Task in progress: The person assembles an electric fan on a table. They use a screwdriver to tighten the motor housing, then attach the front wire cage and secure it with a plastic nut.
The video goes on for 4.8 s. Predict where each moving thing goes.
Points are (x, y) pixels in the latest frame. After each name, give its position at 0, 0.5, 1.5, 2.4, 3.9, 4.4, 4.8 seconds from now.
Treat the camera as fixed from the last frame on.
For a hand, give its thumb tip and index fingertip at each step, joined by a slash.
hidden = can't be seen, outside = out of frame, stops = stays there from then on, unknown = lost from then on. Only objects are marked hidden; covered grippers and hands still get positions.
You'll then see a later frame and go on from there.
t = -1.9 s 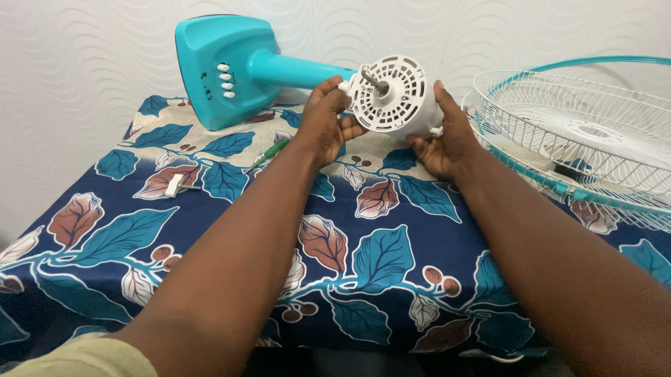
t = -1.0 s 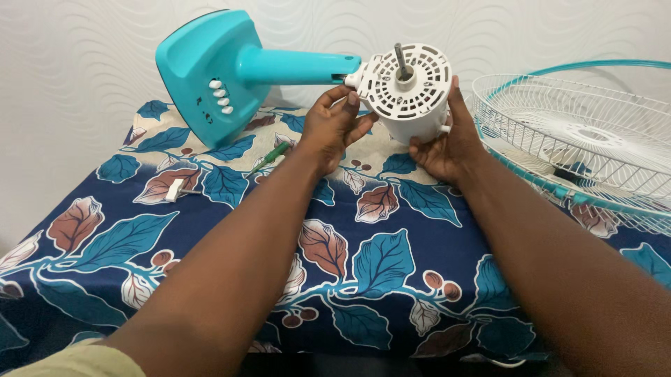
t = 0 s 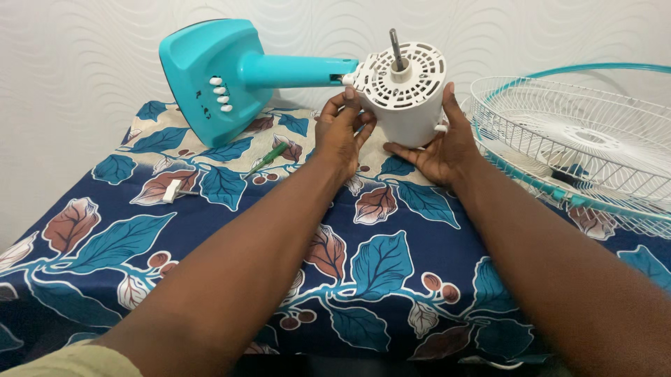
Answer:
left hand: (352, 91)/(356, 98) (360, 94)/(361, 91) (372, 95)/(363, 82) (372, 97)/(370, 86) (361, 93)/(359, 95) (367, 93)/(360, 98) (381, 99)/(362, 107)

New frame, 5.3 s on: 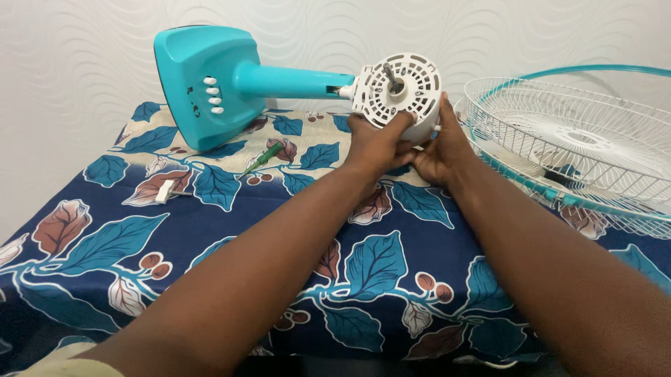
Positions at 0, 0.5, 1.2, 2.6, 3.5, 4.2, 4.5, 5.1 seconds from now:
teal fan stand with white motor housing: (399, 96) (400, 91) (399, 92) (381, 103) (365, 114) (381, 112) (375, 110) (375, 115)
left hand: (413, 113)/(373, 112) (395, 93)/(378, 102) (298, 79)/(308, 74) (286, 69)/(291, 84) (280, 74)/(278, 105) (295, 76)/(294, 95) (288, 78)/(284, 99) (291, 84)/(305, 105)
right hand: (447, 93)/(413, 108) (453, 88)/(418, 101) (449, 83)/(410, 106) (423, 104)/(398, 126) (401, 111)/(389, 138) (419, 100)/(416, 126) (412, 103)/(405, 130) (415, 103)/(398, 132)

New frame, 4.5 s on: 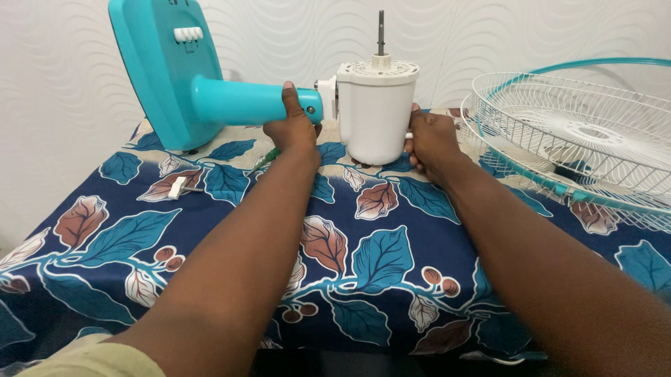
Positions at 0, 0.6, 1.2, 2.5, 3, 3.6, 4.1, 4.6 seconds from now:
left hand: (289, 82)/(286, 102) (292, 87)/(307, 108) (298, 86)/(325, 116) (305, 89)/(319, 116) (300, 84)/(314, 110) (303, 81)/(296, 95) (311, 84)/(311, 92) (313, 87)/(308, 92)
right hand: (413, 104)/(406, 131) (416, 104)/(399, 134) (419, 109)/(417, 119) (410, 114)/(401, 131) stops

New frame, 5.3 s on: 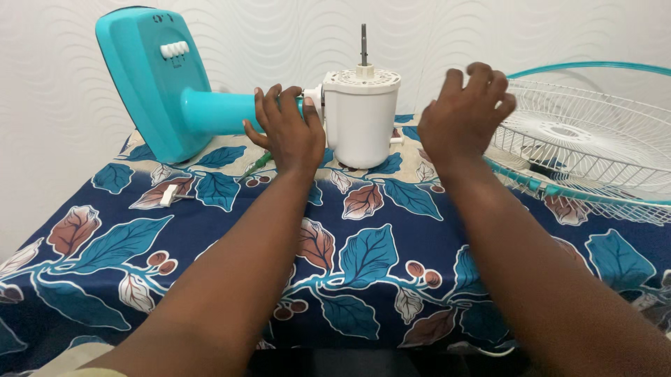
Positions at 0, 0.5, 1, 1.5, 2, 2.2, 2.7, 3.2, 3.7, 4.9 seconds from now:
white wire fan cage: (562, 132) (571, 136) (591, 140) (550, 60) (490, 2) (452, 0) (374, 42) (367, 24) (376, 24) (370, 45)
left hand: (307, 104)/(298, 94) (306, 108)/(295, 94) (308, 105)/(298, 87) (305, 64)/(298, 53) outside/(309, 13) (260, 0)/(304, 26) outside (214, 19)/outside (185, 38)/(264, 52) (154, 17)/(249, 29)
right hand: (434, 103)/(454, 82) (485, 128)/(488, 119) (514, 112)/(512, 107) (538, 42)/(523, 43) (530, 8)/(505, 8) (488, 6)/(472, 13) (427, 69)/(422, 74) (508, 19)/(568, 7) (542, 2)/(529, 34) (548, 11)/(489, 13)

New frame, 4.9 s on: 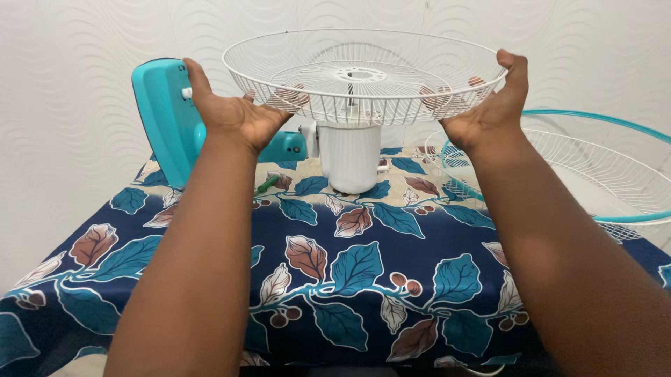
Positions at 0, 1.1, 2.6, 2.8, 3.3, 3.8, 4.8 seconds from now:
white wire fan cage: (361, 78) (351, 107) (354, 109) stops
left hand: (183, 57)/(258, 65) (212, 94)/(261, 91) (212, 89)/(264, 112) (213, 91)/(263, 115) (213, 86)/(265, 104) (216, 98)/(269, 114) (210, 95)/(262, 117)
right hand: (508, 50)/(464, 50) (494, 75)/(446, 75) (494, 77)/(447, 95) (496, 72)/(438, 81) (504, 69)/(450, 68) (498, 76)/(448, 77) (507, 82)/(454, 96)

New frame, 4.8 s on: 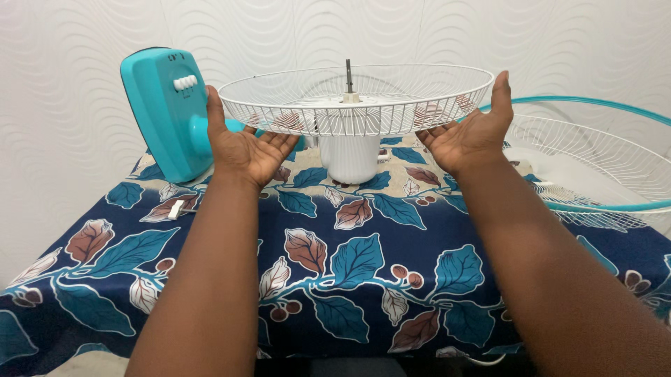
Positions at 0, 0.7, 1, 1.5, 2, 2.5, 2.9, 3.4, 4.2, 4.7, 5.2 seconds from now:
white plastic nut: hidden hidden hidden hidden (514, 176) (459, 59) (368, 73) (343, 65) (348, 105) stops
left hand: (207, 93)/(260, 115) (264, 137)/(305, 143) (348, 155)/(358, 161) (421, 184)/(425, 188) (499, 201)/(487, 201) (433, 22)/(432, 38) (381, 85)/(359, 72) (344, 59)/(342, 69) (347, 99)/(337, 113) (349, 105)/(342, 108) (349, 104)/(345, 100)
right hand: (506, 76)/(453, 92) (468, 122)/(464, 126) (478, 162)/(502, 161) (491, 190)/(510, 188) (499, 167)/(517, 166) (447, 41)/(458, 30) (364, 55)/(368, 54) (364, 75)/(357, 61) (367, 115)/(351, 95) (368, 117)/(359, 95) (365, 110)/(363, 101)

